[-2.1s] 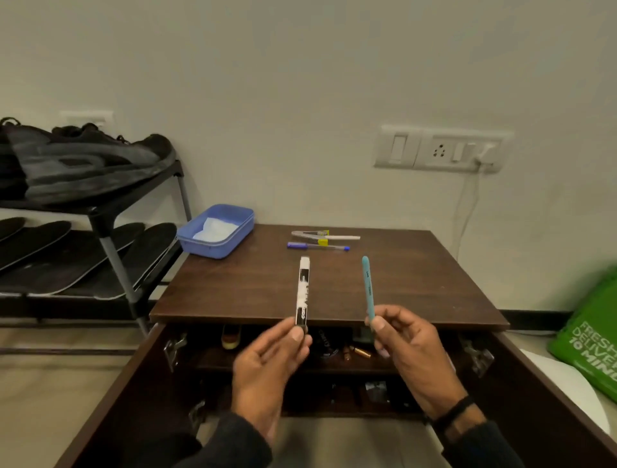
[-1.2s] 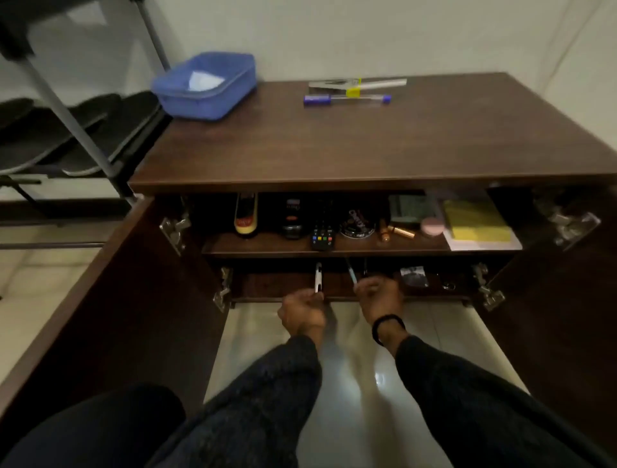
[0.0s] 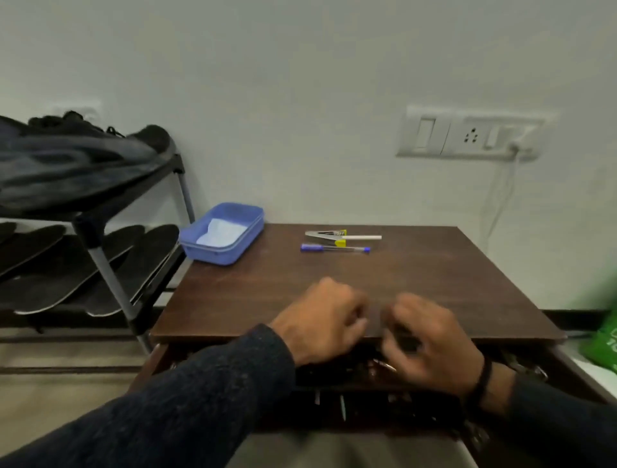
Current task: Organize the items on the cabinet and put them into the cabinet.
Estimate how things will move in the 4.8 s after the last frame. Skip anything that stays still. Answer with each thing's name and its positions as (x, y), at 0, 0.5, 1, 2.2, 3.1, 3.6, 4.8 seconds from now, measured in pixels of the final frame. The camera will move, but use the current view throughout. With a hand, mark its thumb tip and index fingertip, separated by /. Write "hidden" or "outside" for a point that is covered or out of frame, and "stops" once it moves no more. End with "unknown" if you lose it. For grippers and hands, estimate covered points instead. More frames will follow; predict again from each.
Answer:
clear pen with blue cap: (335, 249) (335, 249) (347, 250) (368, 218) (286, 421) hidden hidden
metal and yellow drawing compass: (328, 236) (328, 236) (328, 237) (315, 240) (236, 448) (254, 408) hidden
white pen with dark cap: (358, 237) (358, 237) (358, 237) (345, 231) (340, 235) stops
left hand: (363, 318)/(351, 318) (318, 247)/(320, 228) (306, 249)/(314, 232) (314, 251)/(307, 240) outside/(222, 464) (257, 418)/(252, 413) (314, 274)/(303, 270)
right hand: (384, 329)/(394, 331) (363, 247)/(363, 249) (377, 252)/(369, 245) (387, 247)/(383, 245) (319, 430)/(310, 423) (309, 419)/(307, 425) (328, 279)/(334, 279)

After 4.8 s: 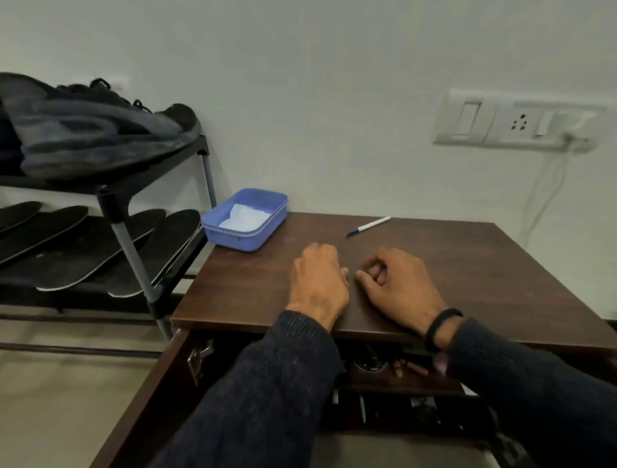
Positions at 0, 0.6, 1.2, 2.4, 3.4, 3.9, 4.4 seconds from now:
white pen with dark cap: (368, 227) (366, 219) (361, 218) (311, 439) (301, 393) (307, 391) (307, 391)
dark wooden cabinet door: (569, 449) (569, 449) (569, 449) (569, 449) (569, 449) (569, 449) outside
left hand: (344, 265)/(331, 260) (342, 232)/(351, 230) (335, 222)/(330, 212) (281, 439)/(277, 428) (290, 435)/(292, 409) (443, 429)/(448, 437) outside
right hand: (359, 270)/(365, 271) (350, 231)/(362, 241) (382, 231)/(378, 235) (344, 449)/(335, 443) (308, 416)/(310, 407) (450, 459)/(447, 445) outside

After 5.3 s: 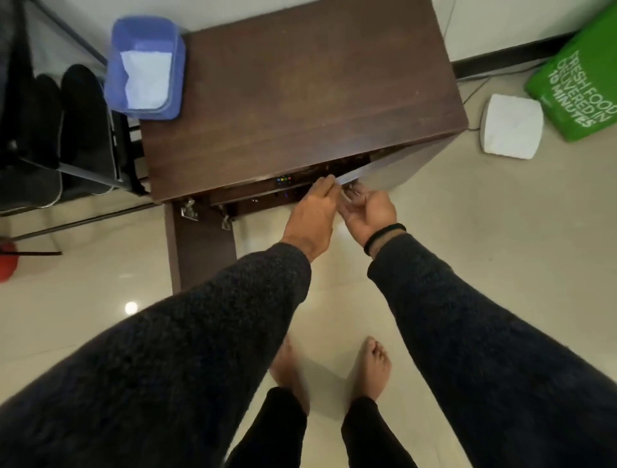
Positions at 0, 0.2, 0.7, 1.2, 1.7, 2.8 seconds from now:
dark wooden cabinet door: (201, 249) (201, 249) (194, 248) (232, 258) (258, 202) hidden
left hand: (321, 213)/(334, 179) (320, 210)/(322, 174) (167, 272)/(167, 261) (217, 270)/(213, 269) (255, 215)/(255, 208) (140, 92)/(149, 100)
right hand: (353, 212)/(350, 192) (347, 195)/(351, 174) (229, 267)/(228, 259) (244, 311)/(254, 307) (295, 201)/(305, 190) (174, 89)/(193, 83)

